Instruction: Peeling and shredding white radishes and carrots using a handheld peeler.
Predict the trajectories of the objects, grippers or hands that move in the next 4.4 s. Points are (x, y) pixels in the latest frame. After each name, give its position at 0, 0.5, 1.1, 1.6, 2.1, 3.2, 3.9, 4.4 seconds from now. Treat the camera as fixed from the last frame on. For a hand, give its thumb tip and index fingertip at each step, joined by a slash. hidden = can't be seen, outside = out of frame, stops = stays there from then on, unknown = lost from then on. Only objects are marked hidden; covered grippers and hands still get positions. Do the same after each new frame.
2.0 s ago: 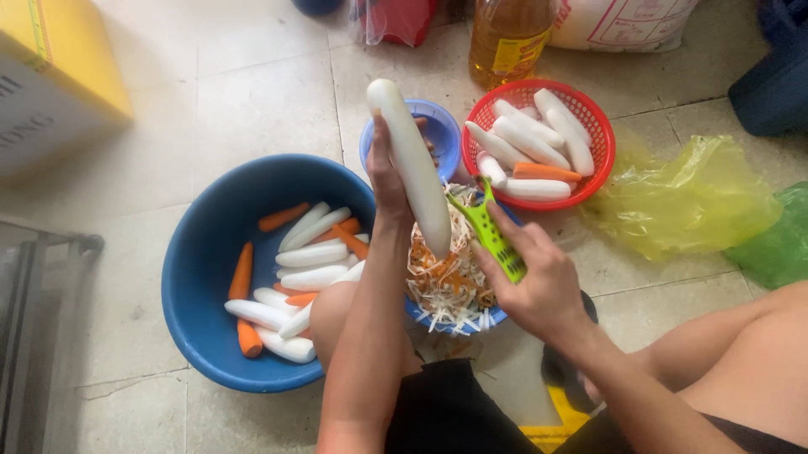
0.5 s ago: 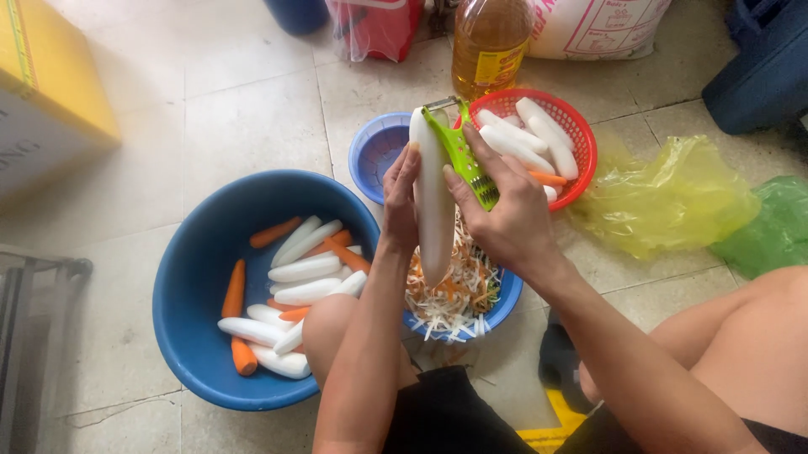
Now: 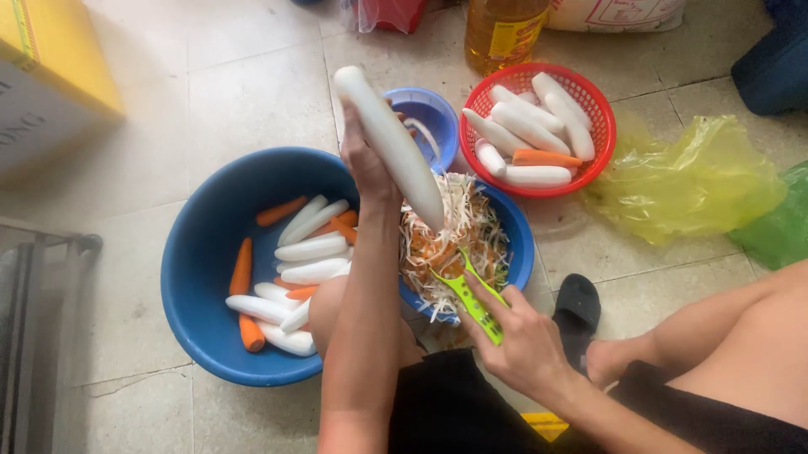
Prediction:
green handheld peeler: (470, 298) (474, 142) (476, 297) (461, 145) (460, 242) (456, 254) (463, 148) (498, 294)
thick white radish: (390, 146) (438, 173) (385, 149) (431, 176) (413, 159) (407, 156) (432, 182) (395, 158)
left hand: (348, 106)/(380, 96) (409, 125)/(441, 114) (334, 108)/(376, 101) (400, 124)/(436, 108) (382, 116)/(408, 109) (370, 111)/(402, 109) (406, 127)/(437, 113) (344, 108)/(387, 107)
right hand: (466, 322)/(468, 272) (458, 167)/(481, 107) (472, 317)/(476, 266) (447, 173)/(469, 109) (453, 268)/(459, 213) (451, 277)/(457, 220) (449, 177)/(468, 113) (489, 317)/(496, 269)

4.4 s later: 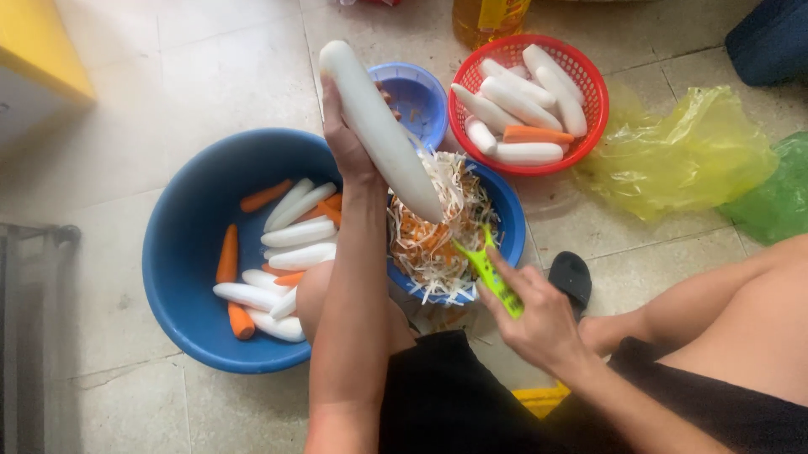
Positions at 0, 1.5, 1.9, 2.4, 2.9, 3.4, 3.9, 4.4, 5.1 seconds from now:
green handheld peeler: (490, 271) (484, 217) (462, 209) (459, 198) (465, 180) (454, 139) (468, 225) (462, 143) (454, 143)
thick white radish: (381, 130) (314, 229) stops
large orange carrot: (266, 195) (266, 195) (253, 200) (283, 118) (445, 129) (436, 158) (387, 134) (432, 165) (424, 160)
left hand: (322, 75)/(370, 73) (244, 201)/(226, 178) (251, 204)/(229, 198) (208, 107)/(248, 79) (403, 100)/(429, 92) (396, 108)/(434, 98) (331, 102)/(393, 85) (398, 109)/(438, 102) (381, 108)/(429, 94)
right hand: (481, 295)/(488, 246) (483, 237)/(482, 200) (462, 232)/(459, 193) (450, 228)/(453, 175) (457, 212)/(467, 160) (440, 164)/(461, 103) (463, 254)/(469, 201) (448, 173)/(465, 110) (443, 170)/(462, 107)

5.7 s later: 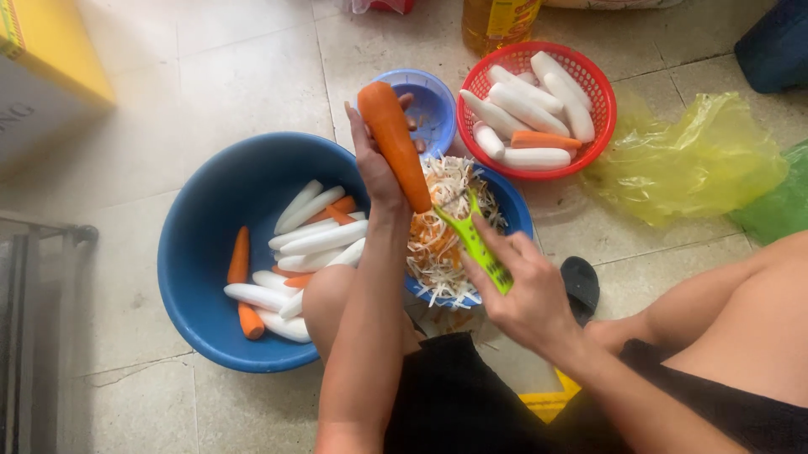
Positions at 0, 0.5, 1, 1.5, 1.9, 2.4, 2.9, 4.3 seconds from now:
green handheld peeler: (475, 241) (466, 153) (474, 233) (463, 149) (475, 244) (465, 147) (456, 223) (472, 153)
large orange carrot: (394, 144) (439, 173) (395, 142) (435, 169) (390, 142) (432, 169) (411, 153) (433, 175)
left hand: (344, 119)/(388, 95) (405, 124)/(448, 120) (340, 114)/(386, 94) (405, 118)/(441, 110) (335, 109)/(391, 98) (403, 120)/(437, 111) (382, 112)/(412, 105) (410, 125)/(433, 115)
right hand: (466, 270)/(473, 217) (455, 176)/(472, 119) (467, 263)/(474, 208) (450, 177)/(468, 118) (467, 270)/(472, 219) (453, 171)/(471, 106) (449, 243)/(456, 186) (464, 176)/(480, 119)

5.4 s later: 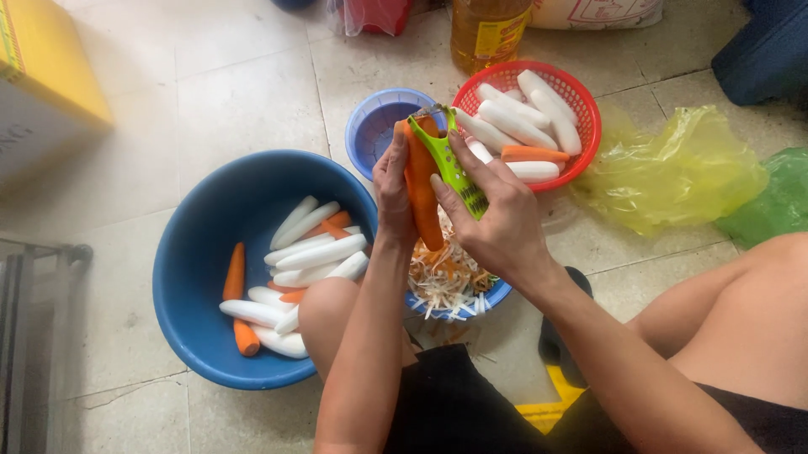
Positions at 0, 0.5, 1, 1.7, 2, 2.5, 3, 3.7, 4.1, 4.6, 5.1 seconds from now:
green handheld peeler: (451, 164) (461, 238) (453, 171) (450, 182) (448, 170) (467, 241) (451, 172) (449, 187) (441, 209) (457, 205) (448, 271)
large orange carrot: (423, 184) (388, 166) (422, 187) (415, 179) (425, 189) (390, 167) (422, 189) (413, 183) (410, 178) (413, 181) (392, 168)
left hand: (394, 136)/(431, 124) (336, 127)/(383, 107) (393, 135)/(430, 130) (375, 127)/(417, 114) (395, 135)/(431, 130) (340, 126)/(388, 108) (393, 134)/(428, 120) (372, 129)/(416, 112) (380, 129)/(411, 111) (371, 126)/(415, 112) (354, 120)/(385, 100)
right hand: (437, 189)/(452, 127) (455, 264)/(461, 208) (438, 196)/(455, 131) (439, 208)/(451, 153) (435, 196)/(452, 136) (459, 269)/(463, 215) (437, 198)/(455, 135) (438, 211)/(452, 152) (434, 234)/(441, 174) (447, 228)/(458, 170) (444, 297)/(450, 243)

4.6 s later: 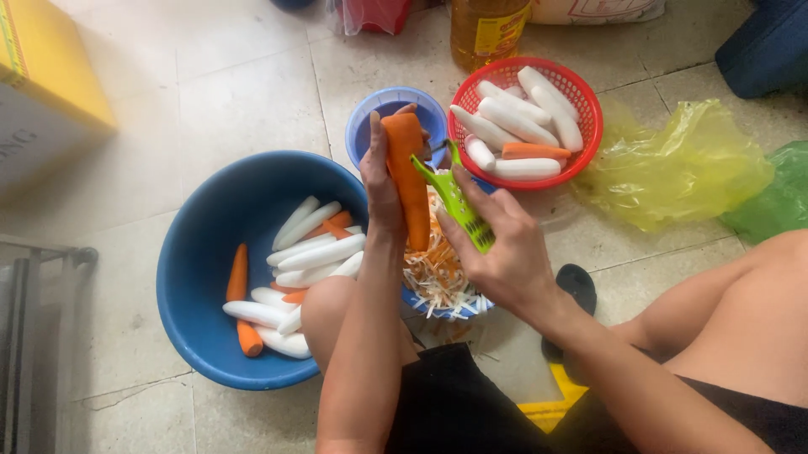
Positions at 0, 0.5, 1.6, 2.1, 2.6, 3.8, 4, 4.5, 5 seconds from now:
green handheld peeler: (453, 201) (445, 268) (480, 284) (486, 243) (473, 240) (440, 212) (495, 204) (546, 196) (547, 192)
large orange carrot: (409, 178) (388, 165) (397, 168) (243, 246) (267, 272) stops
long white radish: (323, 286) (323, 286) (323, 286) (323, 286) (318, 278) (296, 273) stops
left hand: (366, 123)/(410, 109) (350, 118)/(380, 97) (355, 122)/(383, 102) (209, 221)/(229, 217) (288, 284)/(265, 281) (386, 178)/(393, 175) (446, 160)/(463, 169) (500, 167)/(506, 163) (504, 162)/(500, 156)
right hand: (444, 224)/(453, 166) (441, 294)/(447, 239) (473, 302)/(479, 257) (487, 264)/(487, 240) (477, 257)/(480, 235) (440, 239)/(443, 184) (498, 237)/(498, 177) (549, 230)/(549, 166) (544, 224)/(551, 159)

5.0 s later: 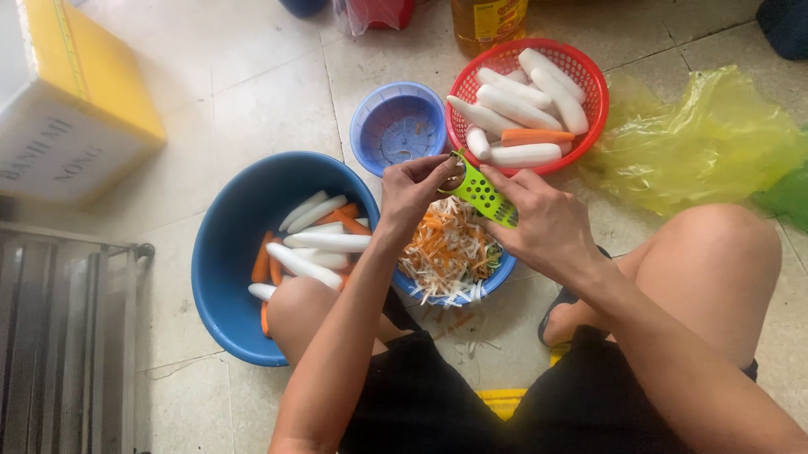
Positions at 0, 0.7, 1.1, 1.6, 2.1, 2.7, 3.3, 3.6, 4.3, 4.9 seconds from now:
green handheld peeler: (481, 192) (479, 193) (482, 191) (485, 189) (488, 186) (487, 194) (570, 146) outside (702, 275) hidden
left hand: (449, 162)/(453, 155) (446, 165)/(448, 155) (442, 177)/(446, 165) (442, 178)/(444, 175) (420, 176)/(421, 174) (427, 177)/(434, 180) (425, 248)/(423, 233) (442, 218)/(432, 230) (753, 266)/(783, 263) (390, 229)/(388, 222)
right hand: (480, 224)/(483, 159) (474, 223)/(483, 166) (482, 222)/(487, 162) (486, 218)/(487, 158) (483, 218)/(494, 161) (482, 224)/(488, 165) (552, 180)/(588, 127) (802, 110)/outside (676, 277)/(693, 281) (691, 145)/(712, 132)

